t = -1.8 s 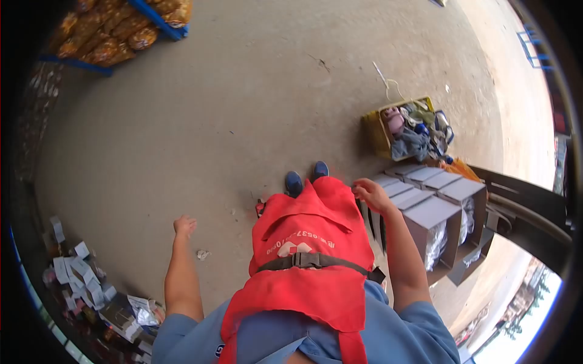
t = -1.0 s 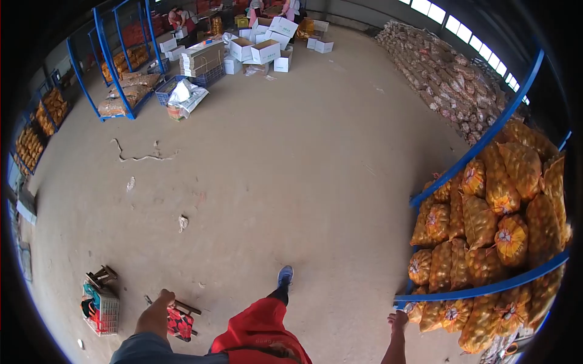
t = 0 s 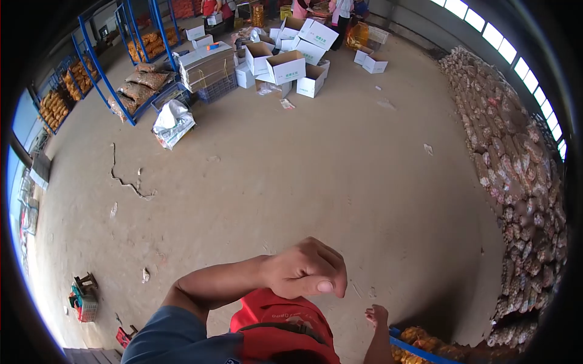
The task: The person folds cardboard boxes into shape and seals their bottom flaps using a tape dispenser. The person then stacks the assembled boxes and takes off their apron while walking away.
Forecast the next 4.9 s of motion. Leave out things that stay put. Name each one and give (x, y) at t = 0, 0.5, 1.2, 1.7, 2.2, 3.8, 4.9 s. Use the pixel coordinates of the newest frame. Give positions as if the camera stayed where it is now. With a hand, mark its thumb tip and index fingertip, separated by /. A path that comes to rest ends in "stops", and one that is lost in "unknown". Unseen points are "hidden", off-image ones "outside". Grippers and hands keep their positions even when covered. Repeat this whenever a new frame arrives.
left hand: (336, 281)/(320, 289) (426, 51)/(436, 46) (419, 24)/(422, 24) (406, 19)/(410, 20) (408, 23)/(408, 24) (394, 11)/(399, 12) outside
right hand: (372, 305)/(371, 305) (400, 187)/(397, 190) (404, 91)/(402, 93) (412, 102)/(412, 103) (410, 81)/(410, 83) (381, 69)/(381, 72) (306, 57)/(307, 61)

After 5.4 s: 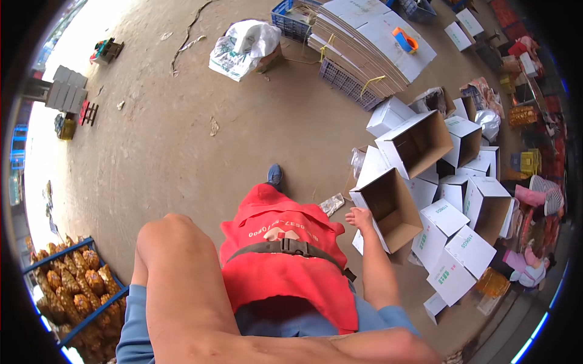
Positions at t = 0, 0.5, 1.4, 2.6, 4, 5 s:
orange and blue tape dispenser: (405, 41) (405, 41) (404, 38) (440, 44) (417, 30) (417, 30)
white cardboard potato box: (383, 35) (383, 35) (378, 26) (385, 27) (395, 4) outside
left hand: outside outside (364, 32)/(375, 33) (379, 33)/(387, 34) outside outside
right hand: (351, 207)/(347, 208) (379, 136)/(374, 139) (403, 43)/(406, 44) (436, 47)/(437, 51) outside/(431, 8) outside

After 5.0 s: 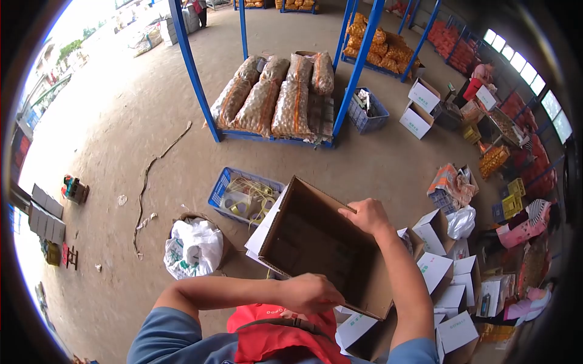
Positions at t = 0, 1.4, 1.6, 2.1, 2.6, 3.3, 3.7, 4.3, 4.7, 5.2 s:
orange and blue tape dispenser: (365, 231) (365, 231) (365, 231) (365, 231) (365, 231) (365, 231) (365, 231) (365, 231) (364, 224) (390, 242)
white cardboard potato box: (330, 250) (326, 257) (328, 261) (319, 257) (321, 261) (319, 268) (320, 264) (320, 271) (321, 269) (326, 266)
left hand: (332, 299)/(341, 293) (288, 262)/(309, 235) (291, 262)/(309, 243) (296, 264)/(309, 246) (336, 269)/(360, 265) (321, 289)/(327, 275) (321, 250)/(335, 230) (330, 254)/(337, 230) stops
right hand: (340, 210)/(352, 213) (338, 212)/(352, 217) (357, 224)/(363, 219) (352, 283)/(367, 269) (364, 287)/(363, 279) (351, 270)/(356, 261) (354, 261)/(357, 260) (399, 229)/(396, 227) (365, 232)/(370, 232) (406, 249)/(390, 246)

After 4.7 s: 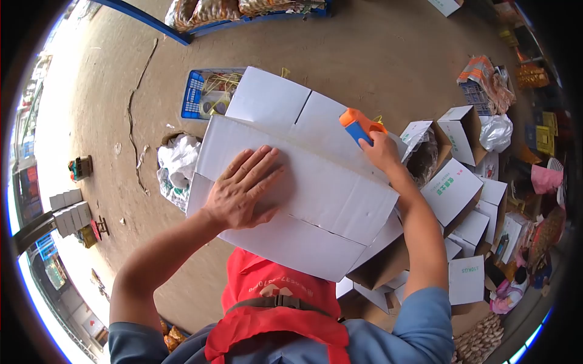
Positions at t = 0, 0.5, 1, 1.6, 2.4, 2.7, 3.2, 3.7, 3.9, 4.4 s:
orange and blue tape dispenser: (361, 127) (369, 223) (263, 237) (283, 236) (256, 257) (262, 238) (265, 233) (252, 226) stops
white cardboard potato box: (291, 202) (299, 195) (288, 190) (281, 180) (290, 187) (290, 187) (290, 187) (290, 187) (290, 187) (291, 193)
left hand: (274, 208)/(280, 166) (271, 209)/(277, 170) (252, 207)/(264, 192) (236, 228)/(247, 243) (228, 232)/(241, 237) (217, 222)/(230, 228) (161, 186)/(172, 194) (162, 174)/(172, 181) (175, 168)/(182, 178) (193, 169)/(200, 181)
right hand: (361, 140)/(371, 139) (410, 235)/(376, 223) (303, 251)/(299, 239) (305, 251)/(311, 205) (283, 278)/(301, 241) (292, 263)/(306, 233) (292, 257)/(312, 228) (274, 254)/(302, 226) (268, 250)/(299, 225) (269, 244)/(297, 223)

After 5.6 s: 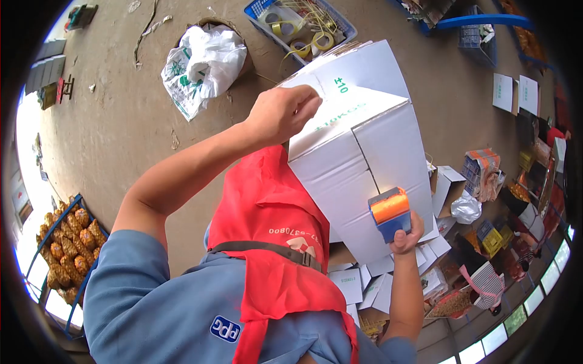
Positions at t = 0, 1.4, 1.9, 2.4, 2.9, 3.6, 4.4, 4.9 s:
orange and blue tape dispenser: (391, 214) (401, 239) (401, 261) (393, 245) (400, 253) (401, 232) (429, 228) (385, 228)
white cardboard potato box: (363, 168) (351, 162) (341, 162) (346, 156) (350, 152) (356, 142) (372, 114) (347, 106)
left hand: (316, 113)/(310, 109) (365, 222)/(392, 196) (357, 218)/(388, 195) (354, 218)/(388, 195) (355, 219)/(390, 199) (370, 172)/(379, 156) (330, 36)/(352, 56) (320, 73)/(313, 70)
right hand: (397, 231)/(396, 211) (403, 254)/(405, 253) (404, 272)/(402, 263) (396, 255)/(394, 241) (402, 254)/(401, 258) (396, 224)/(389, 226) (412, 226)/(408, 221) (377, 233)/(372, 226)

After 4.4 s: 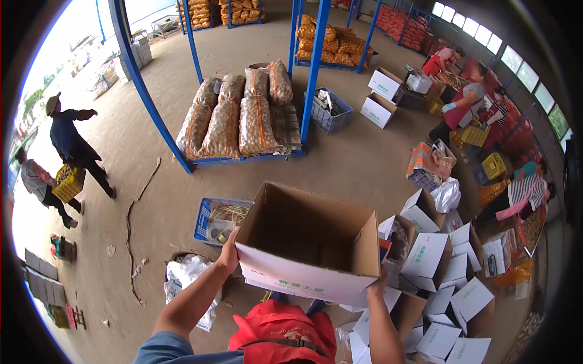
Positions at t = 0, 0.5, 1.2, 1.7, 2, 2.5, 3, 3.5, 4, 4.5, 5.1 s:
orange and blue tape dispenser: (384, 249) (369, 282) outside outside outside (371, 360) (370, 346) (374, 271) (363, 245) stops
white cardboard potato box: (308, 241) (290, 251) (381, 299) (429, 338) stops
white cardboard potato box: (326, 224) (326, 224) (326, 224) (326, 224) (326, 224) (318, 260) (325, 246) (304, 208) (290, 271) (323, 263) (317, 277)
left hand: (232, 229)/(250, 229) (246, 247)/(244, 248) (388, 298)/(383, 291) (403, 330)/(400, 326) (332, 301)/(336, 284) (316, 301)/(327, 294) (322, 266)/(334, 260) (280, 228)/(287, 216) (300, 280)/(311, 264) (354, 277)/(362, 271) (336, 306)/(352, 295)
right hand: (373, 262)/(371, 263) (365, 289)/(362, 290) outside outside outside outside/(366, 363) (369, 352)/(364, 352) (371, 280)/(372, 283) (376, 242)/(377, 238) (384, 287)/(375, 276) (382, 278)/(381, 269)

